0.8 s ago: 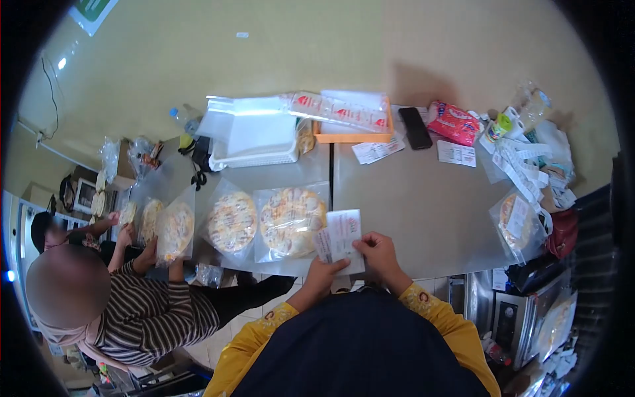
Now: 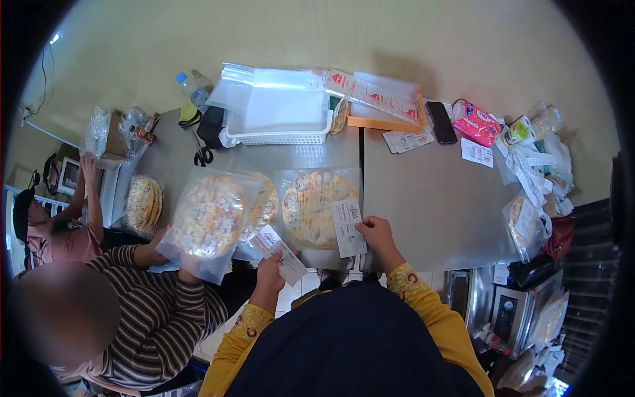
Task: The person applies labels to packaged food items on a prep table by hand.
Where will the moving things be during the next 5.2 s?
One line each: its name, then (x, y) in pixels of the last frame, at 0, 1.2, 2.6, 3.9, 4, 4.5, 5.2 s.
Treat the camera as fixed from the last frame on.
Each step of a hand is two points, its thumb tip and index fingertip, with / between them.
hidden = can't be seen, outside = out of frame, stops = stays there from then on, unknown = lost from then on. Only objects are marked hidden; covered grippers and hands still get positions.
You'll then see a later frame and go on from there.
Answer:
stack of white printed labels: (278, 254) (431, 255) (426, 241) (268, 283) (258, 287) (280, 253) (427, 231)
pizza in clear plastic bag: (319, 208) (454, 210) (490, 217) (523, 223) stops
pizza in clear plastic bag: (210, 216) (210, 216) (210, 216) (269, 183) (265, 183) (328, 186) (419, 189)
white printed label: (348, 227) (437, 271) (471, 197) (519, 216) stops
left hand: (279, 250)/(283, 245) (436, 254)/(439, 256) (429, 238)/(430, 230) (283, 280)/(274, 271) (271, 284)/(263, 275) (294, 254)/(289, 243) (435, 240)/(435, 231)
right hand: (358, 226)/(359, 227) (459, 270)/(458, 272) (516, 207)/(510, 203) (286, 227)/(287, 235) (276, 224)/(278, 232) (375, 197)/(372, 203) (441, 230)/(441, 228)

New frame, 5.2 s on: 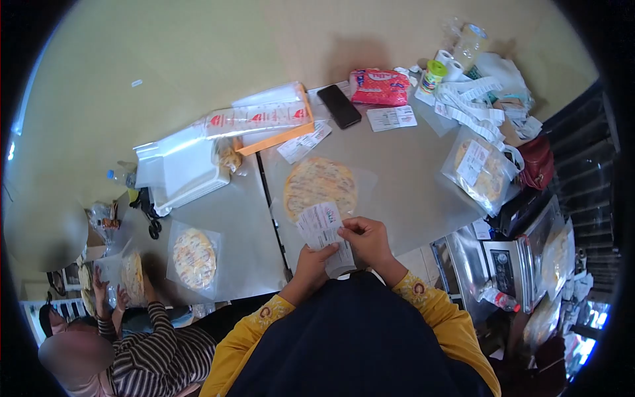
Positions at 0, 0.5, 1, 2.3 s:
stack of white printed labels: (325, 238) (336, 233) (308, 242) (290, 248)
white printed label: (330, 232) (371, 210) (375, 234) (320, 191)
left hand: (336, 245)/(338, 234) (335, 235)/(345, 229) (304, 242)/(315, 235) (283, 248)/(295, 239)
right hand: (341, 232)/(342, 229) (384, 209)/(386, 207) (382, 228)/(384, 226) (351, 186)/(345, 185)

